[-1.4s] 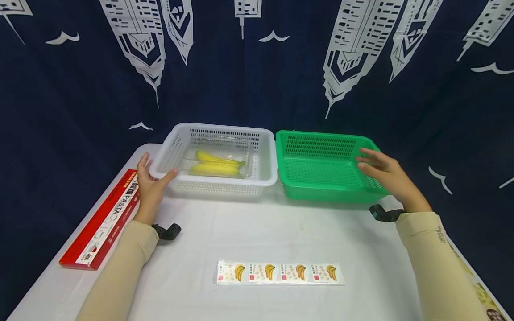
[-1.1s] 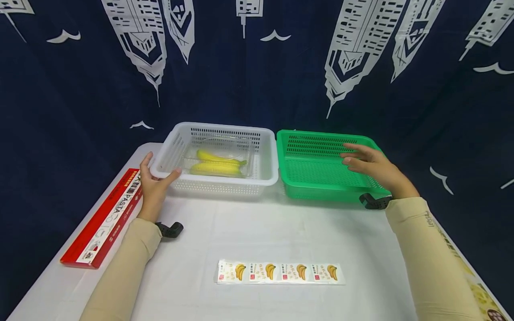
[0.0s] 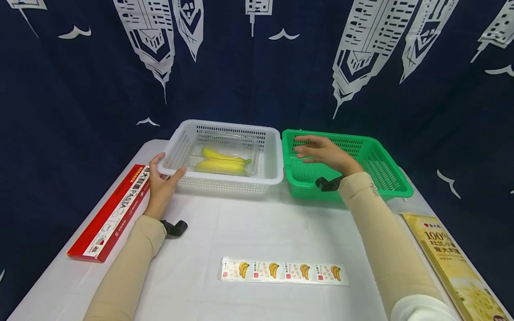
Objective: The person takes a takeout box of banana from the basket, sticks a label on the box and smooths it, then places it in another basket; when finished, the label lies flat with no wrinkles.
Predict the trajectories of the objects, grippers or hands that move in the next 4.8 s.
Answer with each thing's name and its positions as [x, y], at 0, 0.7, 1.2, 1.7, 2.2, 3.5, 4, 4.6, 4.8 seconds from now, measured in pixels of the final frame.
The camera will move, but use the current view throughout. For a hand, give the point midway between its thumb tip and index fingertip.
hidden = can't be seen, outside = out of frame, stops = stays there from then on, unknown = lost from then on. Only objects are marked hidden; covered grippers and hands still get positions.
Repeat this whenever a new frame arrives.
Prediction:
clear plastic takeout box with banana and corn: [224, 156] [224, 156] [224, 156] [224, 156] [223, 156] [229, 143] [236, 143] [248, 164] [251, 171]
right hand: [302, 146] [279, 143] [267, 142] [258, 143] [253, 145] [260, 130] [276, 133] [292, 156] [296, 164]

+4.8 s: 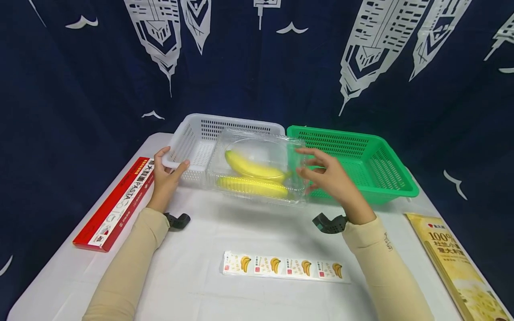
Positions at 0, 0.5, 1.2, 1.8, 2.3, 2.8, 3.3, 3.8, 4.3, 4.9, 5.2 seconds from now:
clear plastic takeout box with banana and corn: [256, 167] [266, 188] [279, 214] [282, 216] [285, 216] stops
left hand: [184, 154] [184, 154] [184, 154] [184, 154] [184, 153] [182, 152] [199, 157] [220, 199] [226, 246] [228, 266] [225, 270]
right hand: [302, 160] [312, 182] [324, 207] [325, 211] [325, 207] [330, 204] [328, 209] [300, 238] [271, 274] [254, 271] [249, 270]

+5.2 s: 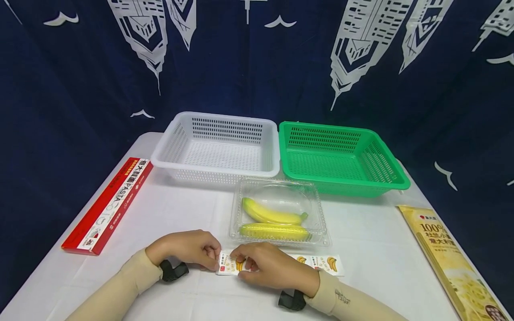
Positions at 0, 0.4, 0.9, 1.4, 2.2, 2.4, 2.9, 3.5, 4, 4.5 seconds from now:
banana label sticker: [230, 262] [231, 263] [237, 266] [241, 263] [240, 264] [239, 252] [255, 226] [278, 200] [282, 201] [284, 202]
left hand: [219, 269] [223, 269] [232, 269] [222, 271] [229, 233] [230, 209] [243, 193] [249, 195] stops
right hand: [242, 268] [239, 270] [237, 272] [247, 269] [254, 260] [260, 249] [268, 219] [283, 201] [292, 201] [295, 198]

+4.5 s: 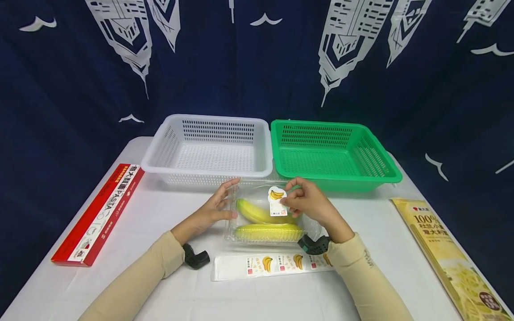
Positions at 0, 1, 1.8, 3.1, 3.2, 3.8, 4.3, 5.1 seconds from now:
clear plastic takeout box with banana and corn: [271, 213] [271, 213] [271, 213] [271, 213] [271, 213] [273, 212] [271, 216] [284, 201]
banana label sticker: [278, 202] [276, 202] [275, 202] [276, 203] [276, 203] [276, 203] [276, 203] [285, 187]
left hand: [243, 197] [243, 196] [243, 195] [245, 197] [245, 197] [245, 200] [243, 201] [244, 182]
right hand: [288, 197] [286, 199] [280, 201] [415, 158] [416, 163] [395, 170] stops

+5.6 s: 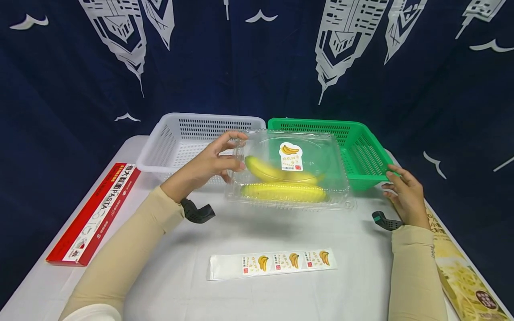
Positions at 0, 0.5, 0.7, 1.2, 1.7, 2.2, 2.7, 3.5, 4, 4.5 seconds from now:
clear plastic takeout box with banana and corn: [290, 169] [307, 147] [311, 140] [320, 134] [319, 141] [317, 148] [315, 152] [320, 150] [325, 152] [326, 153]
banana label sticker: [292, 157] [304, 133] [308, 126] [318, 121] [320, 129] [320, 137] [320, 141] [324, 140] stops
left hand: [251, 152] [268, 132] [274, 127] [289, 122] [295, 126] [301, 130] [302, 132] [306, 134] [311, 141] [314, 137]

